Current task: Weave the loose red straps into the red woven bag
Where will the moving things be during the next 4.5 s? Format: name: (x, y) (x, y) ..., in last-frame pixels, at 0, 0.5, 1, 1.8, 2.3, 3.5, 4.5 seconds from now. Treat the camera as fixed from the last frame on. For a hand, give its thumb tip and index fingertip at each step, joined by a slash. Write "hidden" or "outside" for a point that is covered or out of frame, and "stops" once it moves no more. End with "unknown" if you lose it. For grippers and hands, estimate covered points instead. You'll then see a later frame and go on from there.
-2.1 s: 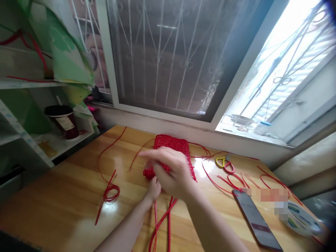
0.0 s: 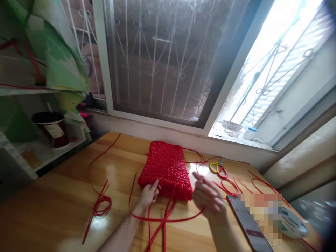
long red strap: (168, 220) (134, 237) (122, 251) (171, 220) hidden (188, 218) (204, 195)
left hand: (159, 180)/(159, 190) (162, 184)/(164, 190) (162, 183)/(167, 184) (161, 184)/(166, 186) (161, 185)/(165, 186) (160, 186)/(163, 194) (159, 185)/(163, 194)
right hand: (203, 180)/(202, 180) (178, 177)/(179, 183) (161, 189)/(163, 195) (204, 170)/(205, 175) unknown

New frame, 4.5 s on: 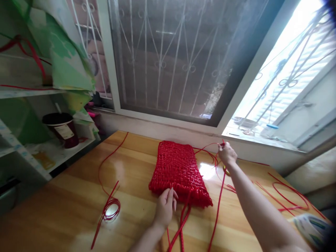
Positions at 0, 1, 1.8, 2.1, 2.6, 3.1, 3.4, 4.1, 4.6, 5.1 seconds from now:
long red strap: (219, 200) (209, 207) (221, 218) (216, 249) (185, 207) (183, 216) (172, 223) (251, 239) (236, 234) (174, 220)
left hand: (172, 190)/(176, 199) (173, 190)/(176, 198) (175, 189)/(178, 196) (175, 189)/(179, 190) (174, 189)/(178, 190) (177, 191)/(179, 194) (178, 191)/(179, 191) (176, 189)/(178, 194) (175, 189)/(179, 191) (175, 188)/(175, 197)
right hand: (219, 146)/(220, 147) (237, 152)/(235, 155) (209, 160)/(209, 161) (196, 185)/(195, 186) (182, 210)/(182, 212) (178, 231)/(177, 232) (177, 247)/(176, 245) (236, 170)/(235, 173) (220, 166)/(216, 167) (176, 186)/(178, 189)

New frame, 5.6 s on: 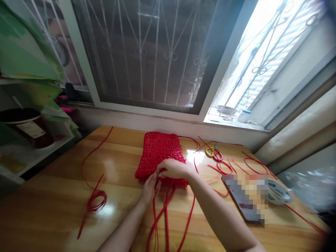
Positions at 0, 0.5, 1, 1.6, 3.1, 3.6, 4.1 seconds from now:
long red strap: (155, 203) (155, 204) (156, 206) (158, 206) (163, 204) (172, 212) (172, 211)
left hand: (157, 173)/(159, 179) (157, 173)/(164, 177) (158, 174)/(163, 174) (159, 175)/(162, 177) (159, 173)/(161, 170) (162, 174)/(165, 174) (165, 177)/(162, 183)
right hand: (161, 176)/(158, 177) (164, 169)/(164, 169) (159, 166)/(159, 166) (162, 166)/(157, 168) (155, 186)/(151, 193) (168, 205)/(165, 204) (151, 178)/(150, 176)

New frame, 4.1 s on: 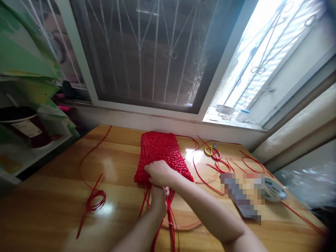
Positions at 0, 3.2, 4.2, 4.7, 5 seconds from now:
long red strap: (171, 210) (168, 209) (165, 209) (165, 205) (167, 204)
right hand: (150, 177)/(149, 175) (145, 175)/(150, 176) (148, 166)/(150, 168) (164, 154)/(165, 158) (174, 160)/(175, 166)

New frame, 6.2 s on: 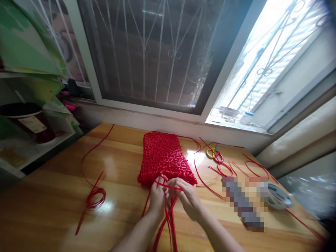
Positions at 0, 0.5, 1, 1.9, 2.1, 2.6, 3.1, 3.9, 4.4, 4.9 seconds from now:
long red strap: (169, 187) (177, 174) (178, 172) (187, 168) (189, 169) (184, 168) (190, 173) (199, 181) (203, 188) (203, 193)
left hand: (164, 176)/(166, 180) (164, 175)/(168, 180) (164, 175)/(168, 182) (165, 175)/(169, 181) (164, 174)/(168, 180) (162, 173)/(165, 179) (157, 169)/(160, 177) (159, 175)/(159, 182) (160, 173)/(161, 179) (159, 175)/(158, 180)
right hand: (175, 189)/(167, 195) (188, 166)/(180, 178) (189, 160)/(180, 172) (196, 160)/(185, 168) (198, 159)/(184, 169) (189, 165)/(189, 164) (204, 161)/(201, 174) (161, 171)/(160, 174) (162, 173)/(156, 174) (163, 173)/(163, 177)

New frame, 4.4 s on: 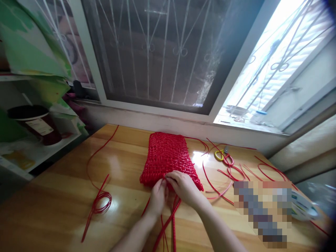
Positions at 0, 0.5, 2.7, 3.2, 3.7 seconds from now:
red woven bag: (170, 160) (170, 160) (169, 162) (169, 161) (172, 153)
long red strap: (216, 197) (216, 202) (213, 206) (185, 212) (165, 187)
left hand: (168, 178)/(169, 184) (166, 180)/(165, 185) (170, 168)/(176, 173) (169, 185)/(164, 197) (166, 168)/(166, 171)
right hand: (170, 179)/(164, 179) (170, 178)/(171, 182) (156, 188)/(155, 189) (151, 196)/(156, 191) (156, 164)/(159, 169)

